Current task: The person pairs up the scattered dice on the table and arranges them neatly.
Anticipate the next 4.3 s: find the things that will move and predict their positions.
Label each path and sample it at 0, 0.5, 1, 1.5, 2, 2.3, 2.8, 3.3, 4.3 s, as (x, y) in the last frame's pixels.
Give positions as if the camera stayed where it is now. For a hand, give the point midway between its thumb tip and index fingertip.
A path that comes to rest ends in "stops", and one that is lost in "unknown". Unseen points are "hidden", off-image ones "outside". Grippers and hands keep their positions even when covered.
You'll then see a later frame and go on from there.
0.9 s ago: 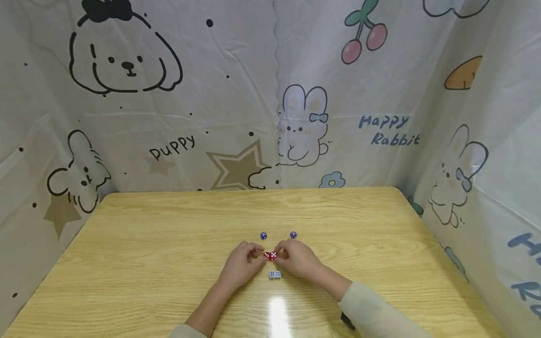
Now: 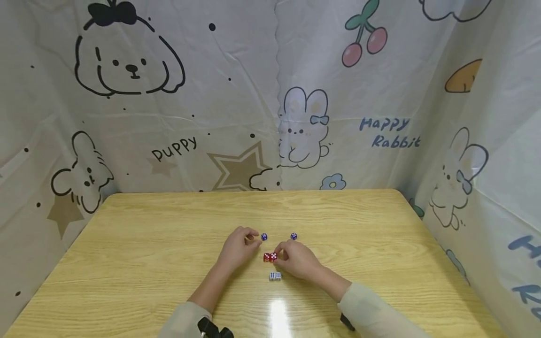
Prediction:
right hand: (274, 256) (274, 256) (274, 256) (274, 256) (274, 256) (274, 256) (274, 256) (276, 256) (292, 247)

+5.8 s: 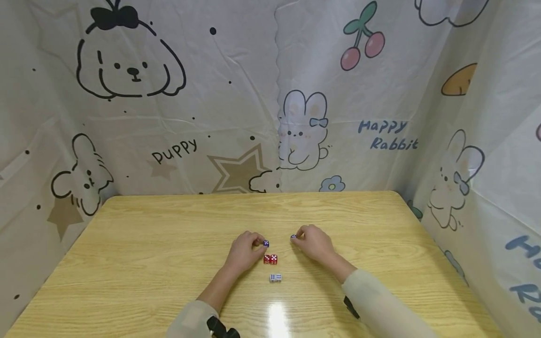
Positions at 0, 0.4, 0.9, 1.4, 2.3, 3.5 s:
blue die with white pips: (293, 238) (293, 238) (291, 238) (287, 239) (281, 240) (274, 243)
right hand: (293, 237) (293, 238) (291, 238) (286, 238) (281, 239) (274, 241)

